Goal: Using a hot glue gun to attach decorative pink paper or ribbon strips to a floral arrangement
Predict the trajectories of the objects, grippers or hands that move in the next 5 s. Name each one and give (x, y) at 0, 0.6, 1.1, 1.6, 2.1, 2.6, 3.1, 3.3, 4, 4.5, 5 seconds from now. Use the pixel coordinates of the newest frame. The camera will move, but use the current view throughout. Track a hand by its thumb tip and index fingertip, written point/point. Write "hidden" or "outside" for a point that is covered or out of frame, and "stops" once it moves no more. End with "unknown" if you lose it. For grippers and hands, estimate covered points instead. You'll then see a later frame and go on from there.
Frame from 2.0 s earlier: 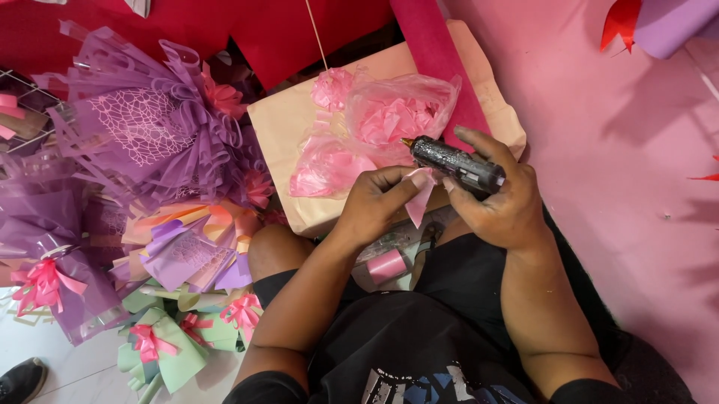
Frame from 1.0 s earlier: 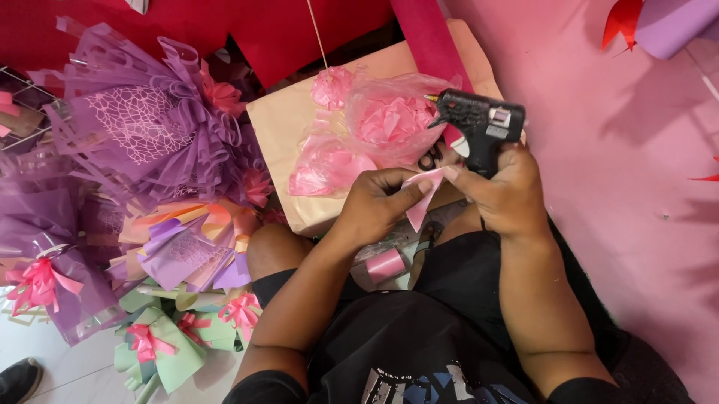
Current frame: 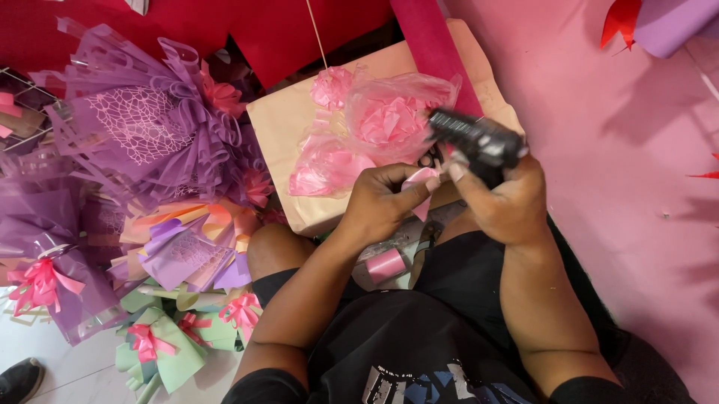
black hot glue gun: (479, 141) (459, 135) (497, 109) (525, 96) (458, 187) (458, 179) (482, 184) (453, 198) (515, 137) (492, 135) (480, 131)
pink satin ribbon piece: (422, 189) (425, 192) (445, 174) (422, 162) (412, 145) (389, 133) (397, 133) (411, 141) (410, 145) (411, 155) (409, 159)
left hand: (435, 185)/(433, 185) (437, 192)/(436, 189) (372, 160)/(372, 165) (412, 173)/(416, 182) (410, 157)/(418, 180) (389, 145)/(401, 161) (394, 144)/(407, 168) (413, 155)/(421, 174) (421, 168)/(421, 175) (428, 168)/(429, 167) (429, 161)/(429, 167)
right hand: (453, 169)/(464, 137) (431, 185)/(441, 156) (470, 154)/(478, 141) (499, 116)/(481, 127) (429, 182)/(479, 149) (451, 201)/(461, 146) (443, 193)/(513, 150) (430, 189)/(491, 151) (465, 165)/(473, 136) (437, 165)/(439, 159) (435, 170)/(434, 162)

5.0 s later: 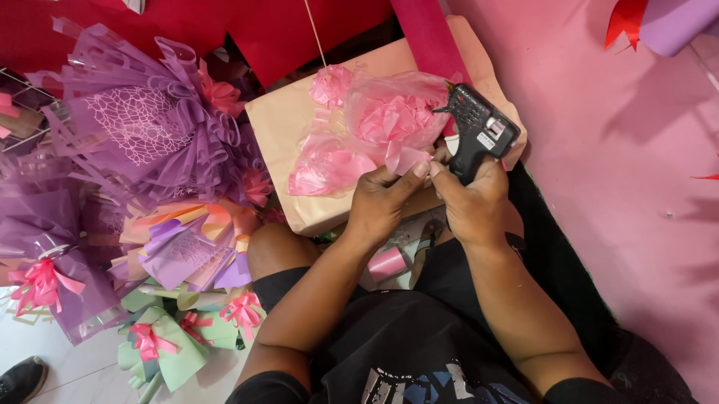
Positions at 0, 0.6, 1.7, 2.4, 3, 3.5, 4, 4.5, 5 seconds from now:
black hot glue gun: (480, 128) (495, 125) (458, 103) (548, 121) (523, 132) (444, 125) (451, 129) (430, 158) (432, 179)
pink satin ribbon piece: (408, 157) (396, 141) hidden hidden hidden hidden hidden hidden hidden
pink satin ribbon piece: hidden hidden hidden hidden (336, 129) (400, 183) (401, 179) (393, 168) (368, 139)
left hand: (427, 159)/(428, 165) (384, 153)/(389, 139) (389, 101)/(383, 107) (343, 153)/(339, 152) (334, 138)/(330, 137) (412, 182)/(412, 209) (401, 181)/(399, 161) (393, 170)/(383, 136) (368, 144)/(378, 164)
right hand: (434, 168)/(433, 160) (462, 145)/(457, 162) (444, 120)/(443, 121) (531, 135)/(534, 139) (503, 150)/(508, 152) (410, 160)/(417, 162) (440, 154)/(436, 140) (420, 173)/(411, 178) (423, 203)/(426, 179)

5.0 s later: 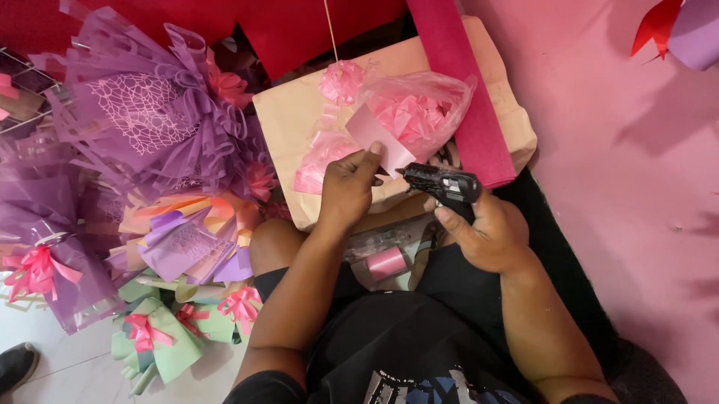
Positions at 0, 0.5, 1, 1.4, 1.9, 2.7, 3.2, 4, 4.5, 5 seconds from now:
black hot glue gun: (445, 186) (492, 176) (468, 178) (478, 165) (484, 143) (503, 122) (467, 158) (484, 127) (485, 125) (478, 169)
pink satin ribbon piece: (380, 140) (385, 142) (404, 145) (419, 164) (416, 149) (433, 174) (426, 197) (427, 195) (430, 188) (400, 151)
left hand: (380, 146)/(389, 167) (386, 149)/(395, 174) (408, 159)/(414, 186) (436, 182)/(429, 188) (437, 168)/(438, 181) (427, 185)/(433, 186) (427, 185)/(441, 185) (441, 188)/(443, 190) (439, 195)/(441, 184) (389, 152)/(398, 147)
right hand: (435, 211)/(438, 186) (446, 193)/(502, 145) (438, 185)/(481, 137) (445, 172)/(487, 132) (436, 173)/(443, 166) (449, 169)/(461, 148) (438, 179)/(457, 150) (440, 164)/(450, 167) (443, 153)/(454, 150) (464, 199)/(462, 171)

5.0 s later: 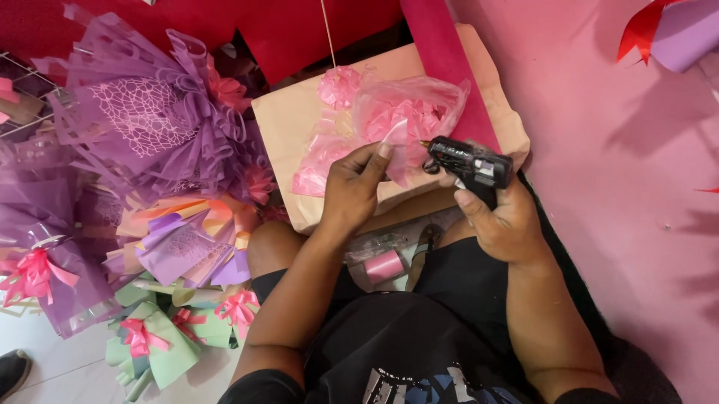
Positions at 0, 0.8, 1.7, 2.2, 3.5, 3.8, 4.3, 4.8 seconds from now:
black hot glue gun: (472, 166) (458, 183) (492, 151) (490, 158) (472, 183) (484, 155) (491, 147) (515, 131)
pink satin ribbon piece: (397, 150) (395, 142) (434, 208) (430, 203) (423, 157) (423, 159) (420, 152) (452, 138)
left hand: (386, 152)/(395, 146) (387, 145)/(399, 151) (434, 183)/(439, 192) (434, 190)/(436, 190) (425, 174)/(429, 183) (429, 187)/(425, 194) (440, 167)/(440, 170) (394, 161)/(386, 163)
right hand: (459, 195)/(457, 168) (447, 209)/(446, 191) (444, 180)/(449, 174) (457, 178)/(467, 163) (432, 180)/(476, 147) (430, 173)/(448, 165) (437, 176)/(441, 175) (470, 159)/(479, 154)

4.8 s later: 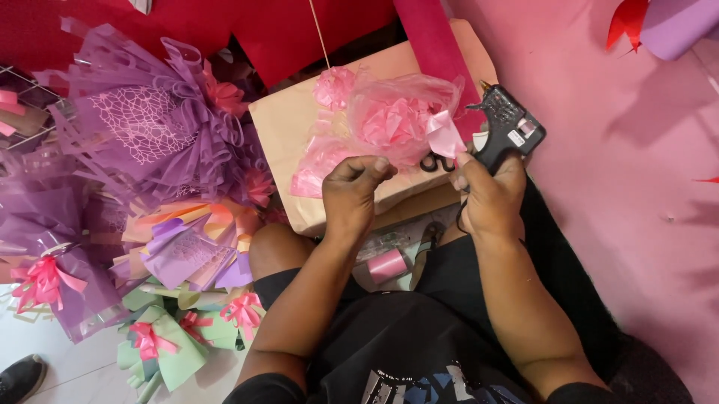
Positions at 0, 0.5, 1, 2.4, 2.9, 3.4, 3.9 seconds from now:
black hot glue gun: (508, 126) (476, 117) (520, 123) (481, 148) (488, 145) (452, 92) (467, 88)
pink satin ribbon piece: (445, 135) (427, 132) hidden hidden hidden hidden hidden
open plastic bag of pink ribbon petals: (399, 117) (399, 117) (410, 115) (412, 114) (413, 112) (401, 123) (406, 120)
left hand: (388, 161)/(381, 163) (412, 165)/(414, 139) (385, 104)/(383, 99) (373, 124)/(371, 111) (377, 113)/(378, 112) (384, 119)/(393, 112) (399, 120)/(390, 96)
right hand: (463, 155)/(472, 150) (444, 149)/(451, 147) (490, 149)/(497, 140) (462, 171)/(464, 185) (467, 162)/(464, 170) (420, 111)/(433, 120) (432, 107)/(448, 111)

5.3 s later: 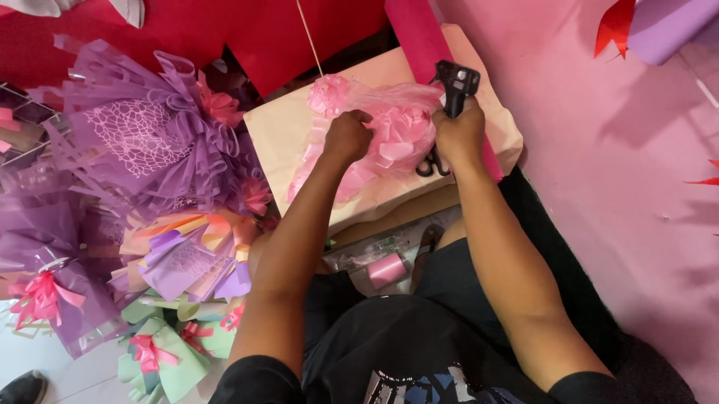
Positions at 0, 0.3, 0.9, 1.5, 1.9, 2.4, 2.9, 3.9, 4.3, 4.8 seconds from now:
black hot glue gun: (456, 84) (458, 111) (450, 139) (475, 130) (478, 128) (460, 141) (475, 126) (525, 116) (537, 119) (425, 111)
pink satin ribbon piece: hidden (372, 106) (381, 133) (398, 151) (413, 180) (414, 177) (421, 179) (394, 128) hidden hidden
left hand: (371, 132)/(370, 122) (378, 117)/(372, 113) (373, 128)/(375, 121) (390, 145)/(394, 138) (410, 171)/(416, 162) (428, 175)/(425, 161) (433, 171)/(433, 166) (388, 130)/(377, 123) (372, 110)/(361, 105) (370, 115)/(365, 114)
right hand: (439, 108)/(447, 106) (431, 130)/(437, 135) (428, 161)/(431, 186) (452, 158)/(462, 127) (429, 159)/(432, 148) (441, 167)/(452, 121) (434, 160)/(438, 146) (502, 133)/(486, 133) (509, 144)/(510, 133) (415, 123)/(417, 127)

